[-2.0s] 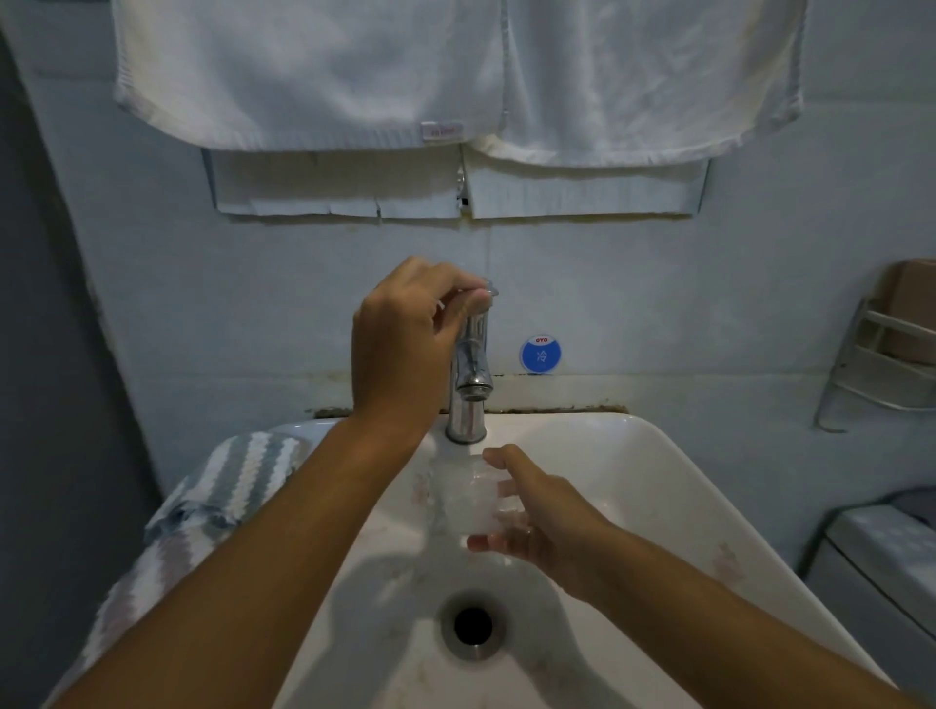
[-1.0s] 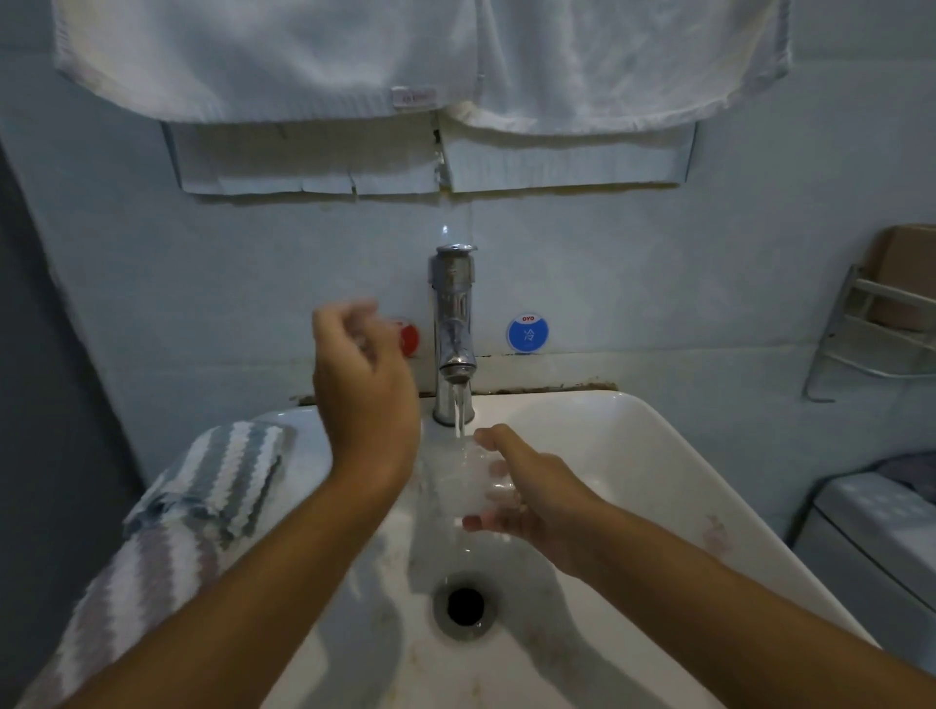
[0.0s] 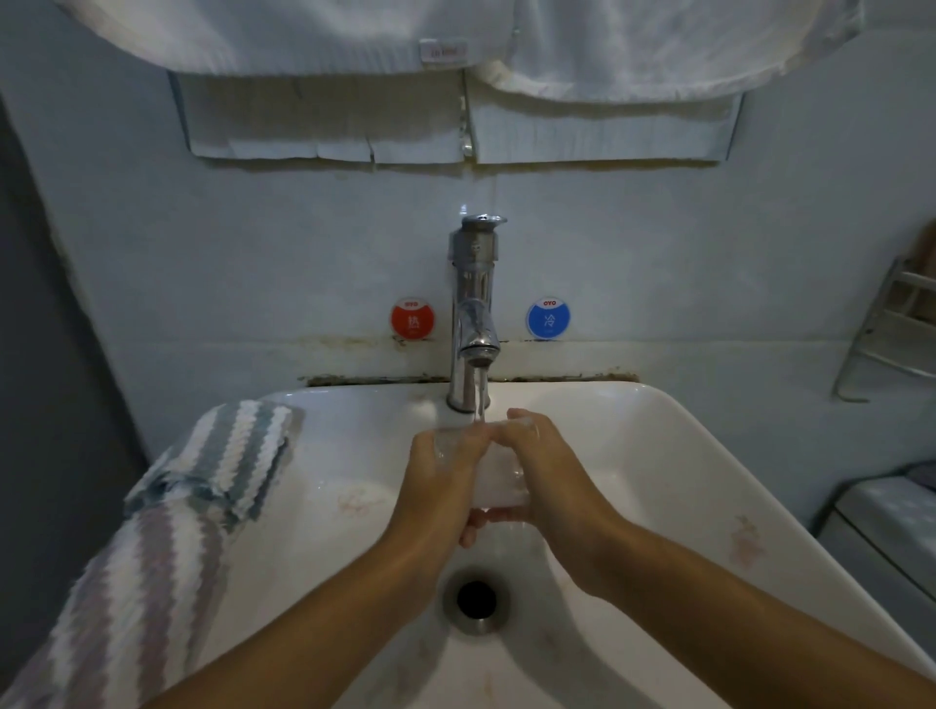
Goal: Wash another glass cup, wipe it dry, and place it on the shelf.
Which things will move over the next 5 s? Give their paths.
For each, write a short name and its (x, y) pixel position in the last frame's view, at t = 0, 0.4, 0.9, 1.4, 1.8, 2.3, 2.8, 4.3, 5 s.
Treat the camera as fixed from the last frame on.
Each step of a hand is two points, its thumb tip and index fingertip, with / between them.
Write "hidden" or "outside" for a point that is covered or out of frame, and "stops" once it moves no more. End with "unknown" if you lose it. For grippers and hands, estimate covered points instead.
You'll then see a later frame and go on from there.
left hand: (476, 414)/(466, 426) (481, 426)/(462, 434) (468, 420)/(462, 420) (457, 422)/(479, 440) (458, 428)/(471, 432) (457, 424)/(469, 436) (458, 428)/(467, 436) (449, 436)/(467, 442) (455, 434)/(460, 440)
right hand: (489, 420)/(498, 403) (512, 412)/(491, 426) (503, 419)/(477, 443) (524, 413)/(483, 444) (514, 419)/(478, 441) (492, 420)/(476, 422) (498, 426)/(473, 435) (514, 433)/(481, 449) (493, 429)/(482, 442)

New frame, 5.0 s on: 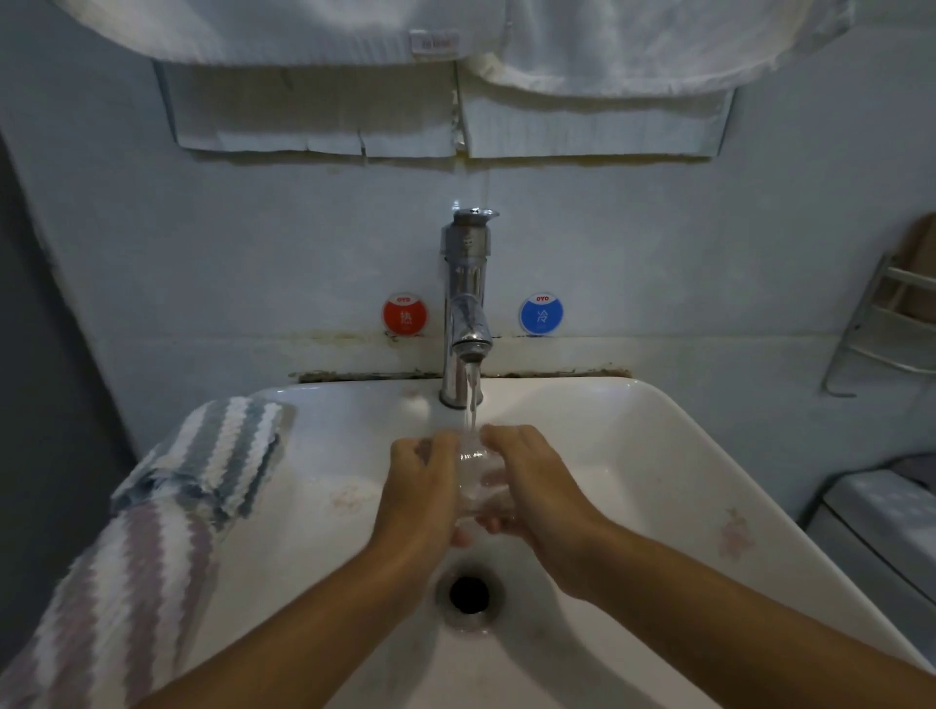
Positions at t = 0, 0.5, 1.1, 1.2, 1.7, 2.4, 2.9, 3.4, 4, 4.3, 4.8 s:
left hand: (447, 430)/(453, 436) (460, 429)/(449, 440) (425, 427)/(438, 433) (423, 430)/(436, 435) (479, 430)/(462, 437) (431, 422)/(455, 429) (448, 418)/(464, 425) (429, 416)/(450, 434) (455, 425)/(465, 429) stops
right hand: (485, 424)/(475, 438) (461, 437)/(468, 444) (460, 430)/(460, 432) (486, 430)/(452, 443) (498, 428)/(461, 445) (460, 426)/(465, 436) (473, 421)/(472, 443) (447, 429)/(460, 436) (473, 427)/(473, 440) (489, 426)/(471, 448) (491, 426)/(467, 444)

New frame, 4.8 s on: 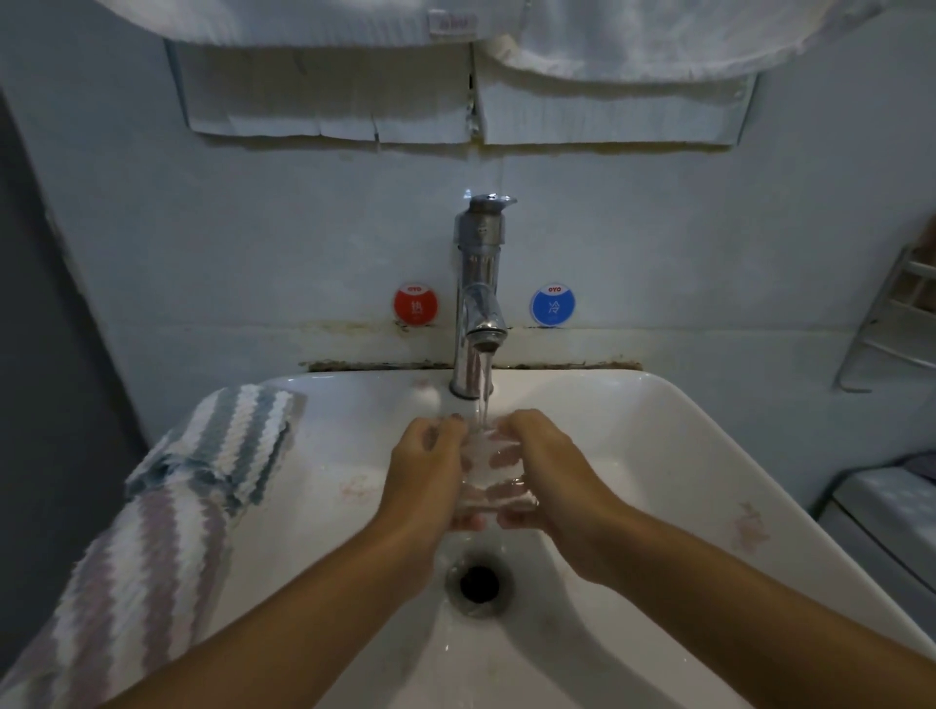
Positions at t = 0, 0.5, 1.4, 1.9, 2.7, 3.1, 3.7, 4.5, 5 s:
clear glass cup: (487, 465) (485, 469) (499, 449) (491, 464) (493, 453) (499, 458) (481, 459) (487, 442) (487, 443)
left hand: (461, 412)/(475, 424) (469, 405)/(474, 421) (526, 430)/(483, 407) (461, 408)/(478, 424) (473, 401)/(490, 420) (496, 401)/(487, 415) (479, 400)/(462, 414) (499, 412)/(493, 405) (492, 416)/(490, 410)
right hand: (504, 416)/(479, 434) (487, 420)/(471, 440) (518, 410)/(495, 457) (496, 420)/(469, 442) (497, 402)/(485, 418) (502, 415)/(483, 455) (455, 514)/(460, 424) (481, 514)/(492, 436) (481, 514)/(491, 437)

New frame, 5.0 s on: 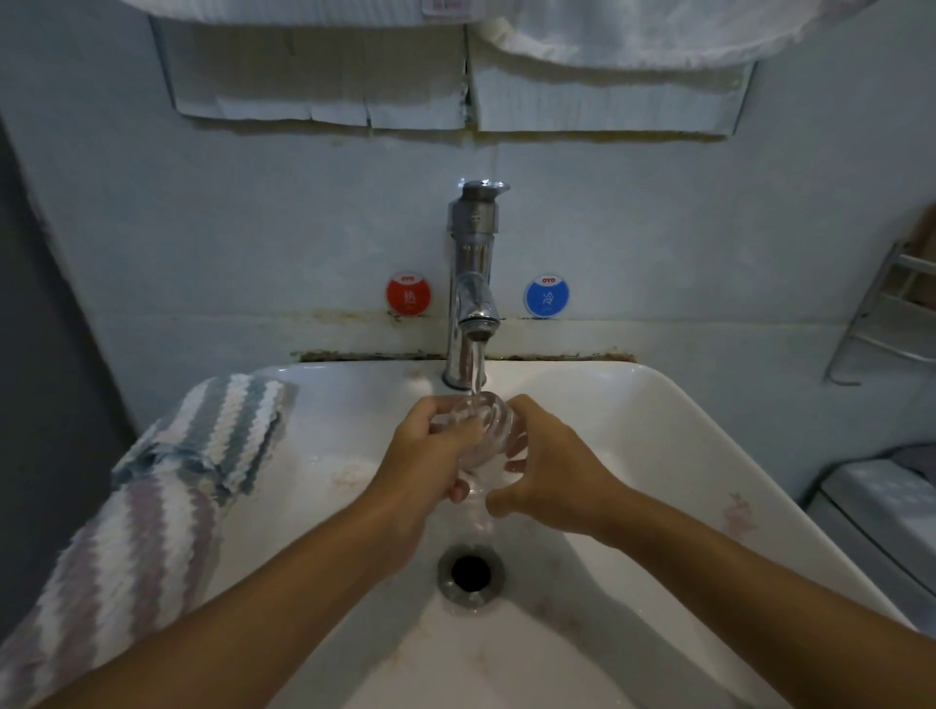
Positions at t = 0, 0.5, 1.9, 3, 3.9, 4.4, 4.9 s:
clear glass cup: (480, 433) (482, 456) (491, 455) (477, 442) (494, 445) stops
left hand: (484, 405)/(483, 400) (492, 397)/(472, 414) (473, 397)/(474, 420) (440, 454)/(478, 473) (510, 424)/(513, 440) (519, 434)/(499, 443) (518, 437)/(499, 443)
right hand: (473, 504)/(484, 427) (461, 508)/(457, 426) (488, 395)/(478, 429) (440, 477)/(470, 404) (453, 493)/(473, 408) (463, 487)/(466, 401) (473, 502)/(468, 407)

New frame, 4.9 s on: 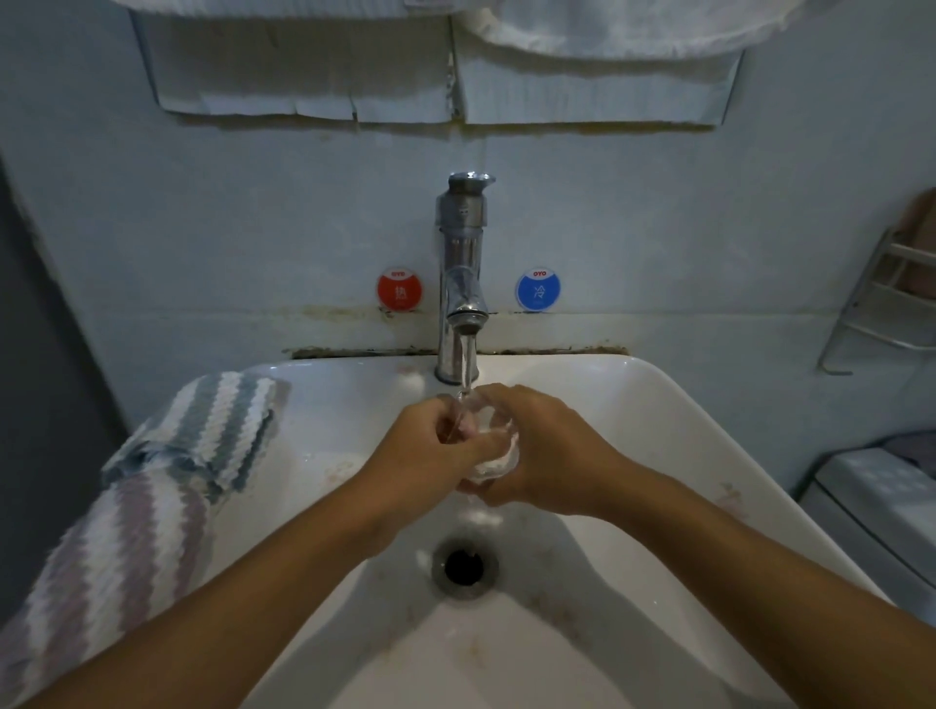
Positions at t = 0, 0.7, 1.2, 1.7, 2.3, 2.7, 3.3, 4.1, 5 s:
left hand: (508, 430)/(489, 436) (506, 421)/(526, 429) (513, 448)/(508, 429) (511, 449)/(505, 432) (507, 446)/(511, 421) (502, 408)/(512, 422) (502, 434)/(517, 437) (487, 399)/(507, 430) (515, 418)/(530, 404)
right hand: (466, 496)/(459, 402) (463, 496)/(456, 398) (471, 487)/(476, 404) (467, 497)/(466, 413) (484, 493)/(486, 420) (472, 494)/(465, 405) (476, 494)/(474, 438) (461, 489)/(451, 414) (472, 489)/(465, 412)

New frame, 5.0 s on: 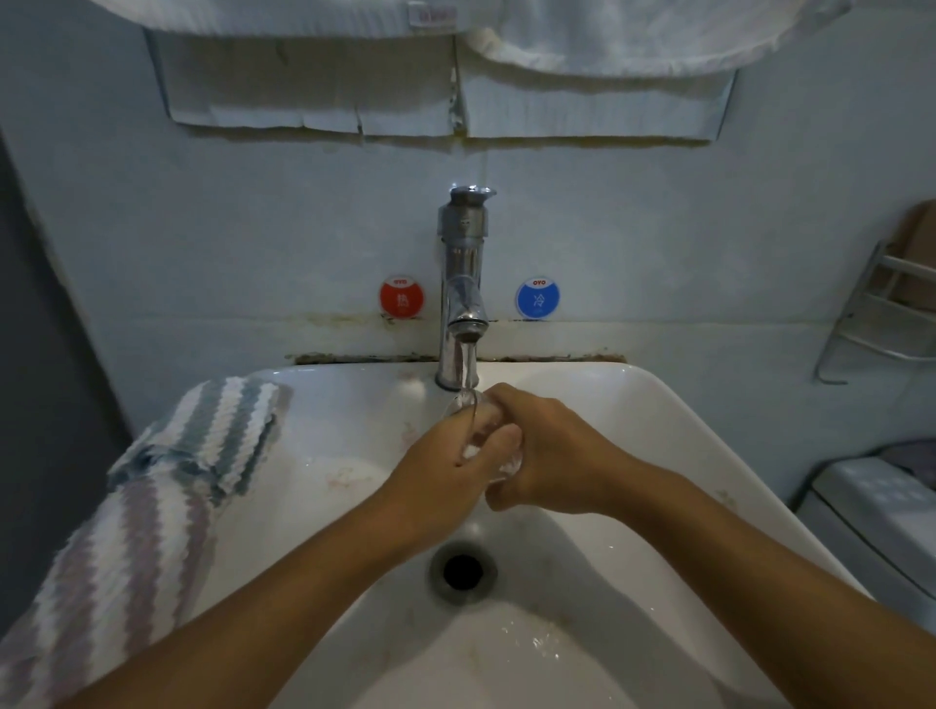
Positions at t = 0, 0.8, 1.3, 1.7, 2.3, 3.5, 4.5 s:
clear glass cup: (488, 439) (498, 435) (487, 452) (478, 455) (501, 461) (484, 472) (463, 455)
purple and white striped cloth: (117, 582) (117, 582) (117, 582) (117, 582) (117, 582) (117, 582) (111, 558)
left hand: (514, 424)/(529, 411) (515, 443)/(522, 464) (465, 416)/(457, 413) (443, 421)/(461, 421) (495, 447)/(504, 375) (360, 381)/(376, 349) (133, 470)/(93, 490)
right hand: (472, 494)/(466, 418) (488, 494)/(480, 427) (491, 510)/(478, 436) (483, 513)/(473, 440) (481, 504)/(484, 446) (493, 479)/(461, 401) (503, 467)/(447, 407)

